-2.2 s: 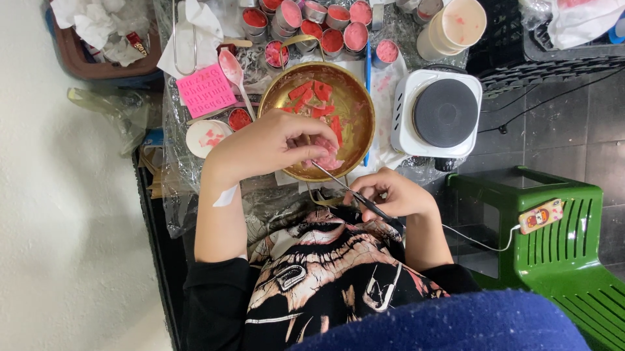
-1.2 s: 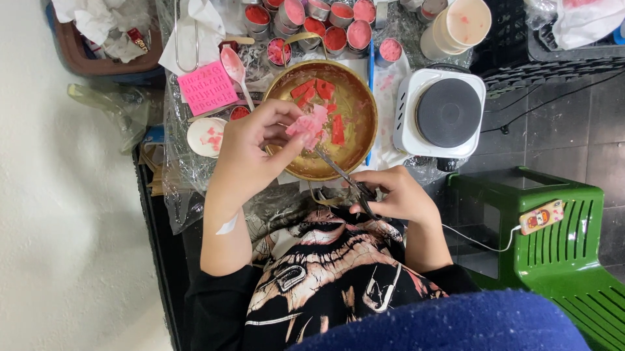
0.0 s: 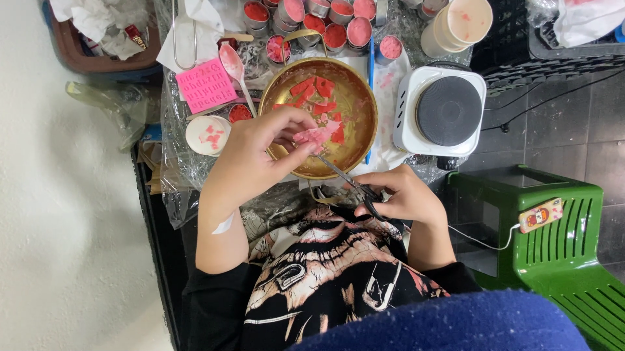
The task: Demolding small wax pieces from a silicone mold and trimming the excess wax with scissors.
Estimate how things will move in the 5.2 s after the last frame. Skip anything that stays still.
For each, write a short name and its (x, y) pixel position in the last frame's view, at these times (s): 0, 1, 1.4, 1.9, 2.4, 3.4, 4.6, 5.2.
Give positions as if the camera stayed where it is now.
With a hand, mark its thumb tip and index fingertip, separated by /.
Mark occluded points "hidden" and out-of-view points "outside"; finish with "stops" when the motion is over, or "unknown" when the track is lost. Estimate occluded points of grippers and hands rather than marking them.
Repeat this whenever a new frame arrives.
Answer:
black-handled scissors: (351, 181) (377, 173) (383, 124) (373, 136) (376, 125) (373, 114) (342, 163) (346, 173)
pale pink wax sheet with letters: (316, 134) (301, 110) (315, 123) (321, 126) (316, 125) (325, 123) (318, 124) (322, 127)
left hand: (316, 147)/(313, 126) (308, 127)/(296, 101) (322, 141)/(311, 112) (320, 141)/(313, 116) (317, 143)/(307, 111) (326, 142)/(323, 130) (317, 146)/(316, 137) (319, 152)/(313, 141)
right hand: (356, 215)/(351, 185) (362, 182)/(371, 167) (341, 144)/(358, 124) (334, 150)/(352, 127) (335, 148)/(353, 121) (336, 144)/(348, 117) (340, 201)/(333, 172) (354, 211)/(342, 190)

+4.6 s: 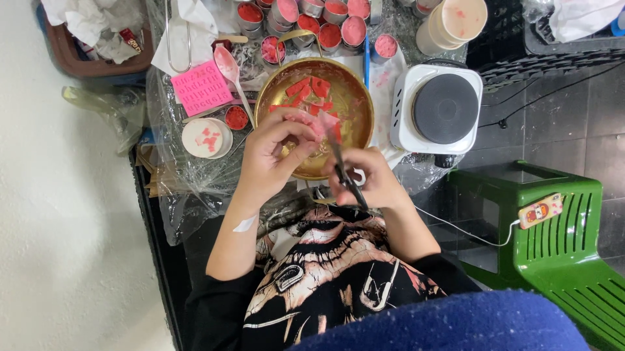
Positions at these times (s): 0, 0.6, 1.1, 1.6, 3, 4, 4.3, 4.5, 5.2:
black-handled scissors: (340, 164) (344, 174) (345, 175) (347, 174) (341, 166) (367, 120) (366, 121) (356, 122) (335, 164)
pale pink wax sheet with letters: (314, 125) (319, 128) (318, 128) (319, 127) (307, 125) (323, 138) (323, 139) (319, 145) (288, 118)
left hand: (314, 147)/(313, 138) (316, 154)/(309, 143) (315, 153)/(312, 140) (314, 150)/(311, 139) (314, 142)/(310, 138) (207, 137)/(197, 138) (194, 127)/(189, 123) (280, 147)/(277, 115) (293, 136)/(287, 119)
right hand: (338, 202)/(330, 173) (352, 212)/(340, 190) (351, 210)/(344, 191) (353, 210)/(343, 189) (341, 209)/(330, 180) (344, 144)/(344, 140) (344, 144)/(344, 141) (340, 145)/(339, 144) (327, 196)/(326, 182)

